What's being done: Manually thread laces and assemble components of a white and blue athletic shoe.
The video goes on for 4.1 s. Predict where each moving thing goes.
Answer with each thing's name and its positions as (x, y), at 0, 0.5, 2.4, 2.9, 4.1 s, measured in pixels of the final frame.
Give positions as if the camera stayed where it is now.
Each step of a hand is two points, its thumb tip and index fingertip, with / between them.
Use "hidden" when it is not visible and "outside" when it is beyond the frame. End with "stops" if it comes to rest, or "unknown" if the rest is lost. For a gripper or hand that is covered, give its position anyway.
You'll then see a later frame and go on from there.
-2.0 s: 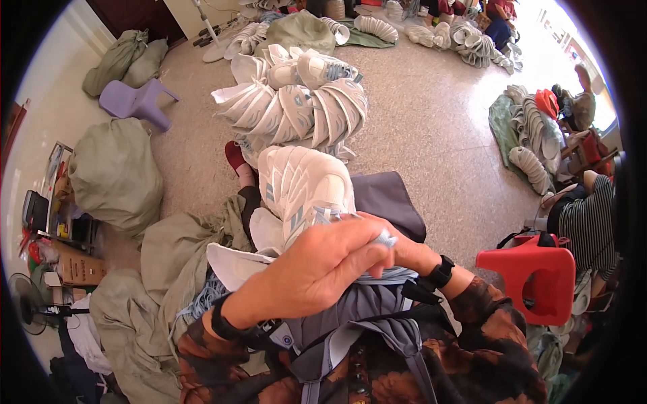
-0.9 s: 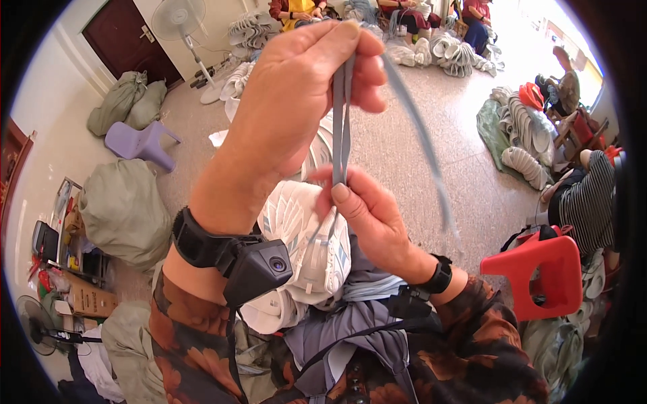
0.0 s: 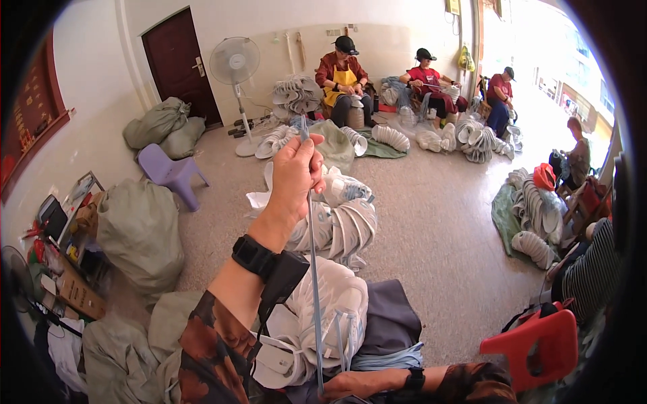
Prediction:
light blue shoelace: (316, 303) (304, 351) (344, 316) stops
left hand: (314, 138)/(325, 141) (288, 220)/(287, 213) (329, 322)/(330, 306) (327, 311)/(326, 311) (164, 343)/(167, 343)
right hand: (332, 400)/(326, 396) outside/(332, 398) (345, 342)/(362, 333) (381, 326)/(386, 339) (548, 322)/(545, 325)

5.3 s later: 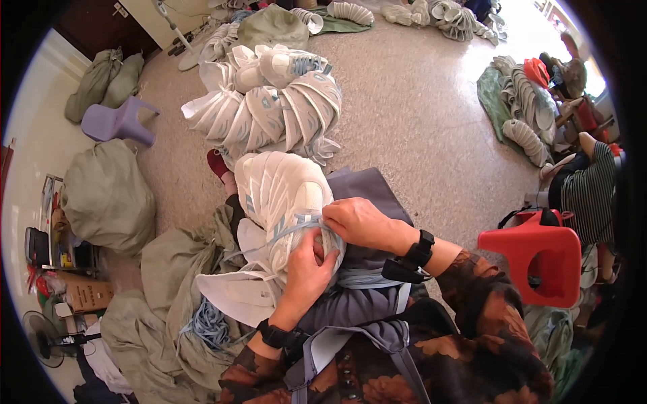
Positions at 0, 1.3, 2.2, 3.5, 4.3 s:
white and blue shoe upper: (305, 224) (312, 224) (319, 225) (318, 228) (314, 229)
left hand: (335, 252)/(321, 232) (320, 244)/(321, 246) (312, 235)/(309, 227) (306, 235)/(308, 227) (279, 242)/(286, 231)
right hand: (329, 222)/(334, 219) (329, 233)/(335, 226) (330, 248)/(343, 243) (332, 248)/(326, 225) (414, 164)/(404, 166)

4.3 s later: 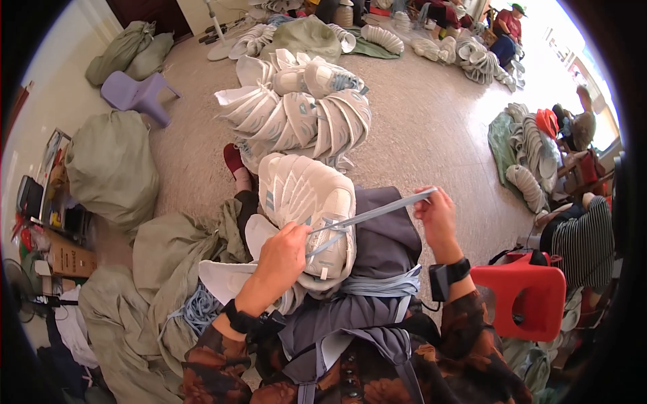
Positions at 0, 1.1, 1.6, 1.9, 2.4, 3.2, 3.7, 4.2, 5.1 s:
light blue shoelace: (339, 224) (336, 219) (321, 227) (328, 222) (320, 227) (335, 226) (336, 229) stops
left hand: (300, 239)/(308, 230) (315, 216)/(317, 213) (314, 236)/(313, 222) (308, 231)/(309, 222) (306, 232)/(307, 229) (316, 228)/(313, 214) (324, 223)/(327, 214) (328, 245)/(325, 237) (319, 237)/(321, 226)
right hand: (430, 190)/(421, 191) (414, 224)/(410, 218) (327, 250)/(327, 241) (327, 244)/(327, 237) (320, 244)/(323, 238) (477, 282)/(480, 284) (405, 238)/(407, 235) (351, 245)/(361, 249) (355, 241)/(352, 233)

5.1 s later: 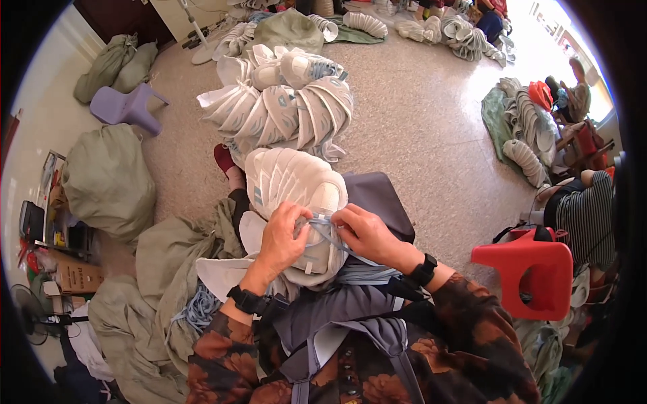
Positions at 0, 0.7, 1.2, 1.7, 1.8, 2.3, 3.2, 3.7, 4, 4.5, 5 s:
left hand: (307, 229)/(308, 217) (310, 229)/(311, 214) (313, 244)/(310, 228) (316, 243)/(310, 234) (314, 242)/(309, 235) (305, 244)/(300, 242) (316, 236)/(312, 230) (270, 240)/(272, 254) (239, 244)/(240, 248) (315, 232)/(315, 226) (319, 225)/(331, 218)
right hand: (343, 229)/(340, 222) (335, 216)/(337, 218) (338, 227)/(334, 220) (341, 213)/(341, 212) (341, 220)/(342, 216) (337, 238)/(337, 220) (340, 233)/(344, 236) (385, 236)/(383, 248) (373, 264)/(374, 267) (330, 301)/(330, 297) (330, 273)/(327, 270)

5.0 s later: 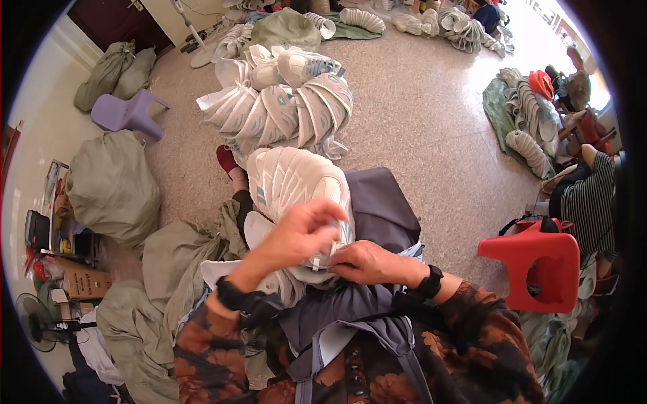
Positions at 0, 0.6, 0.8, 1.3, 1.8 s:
light blue shoelace: (335, 227) (330, 213) (317, 221) (330, 216) (318, 224)
left hand: (323, 223)/(334, 216) (171, 215)/(178, 208) (160, 246)/(163, 242) (140, 243)/(141, 245) (248, 224)/(253, 230)
right hand: (336, 271)/(332, 268) (493, 200)/(488, 220) (511, 205)/(506, 216) (540, 224)/(540, 225) (359, 233)/(348, 232)

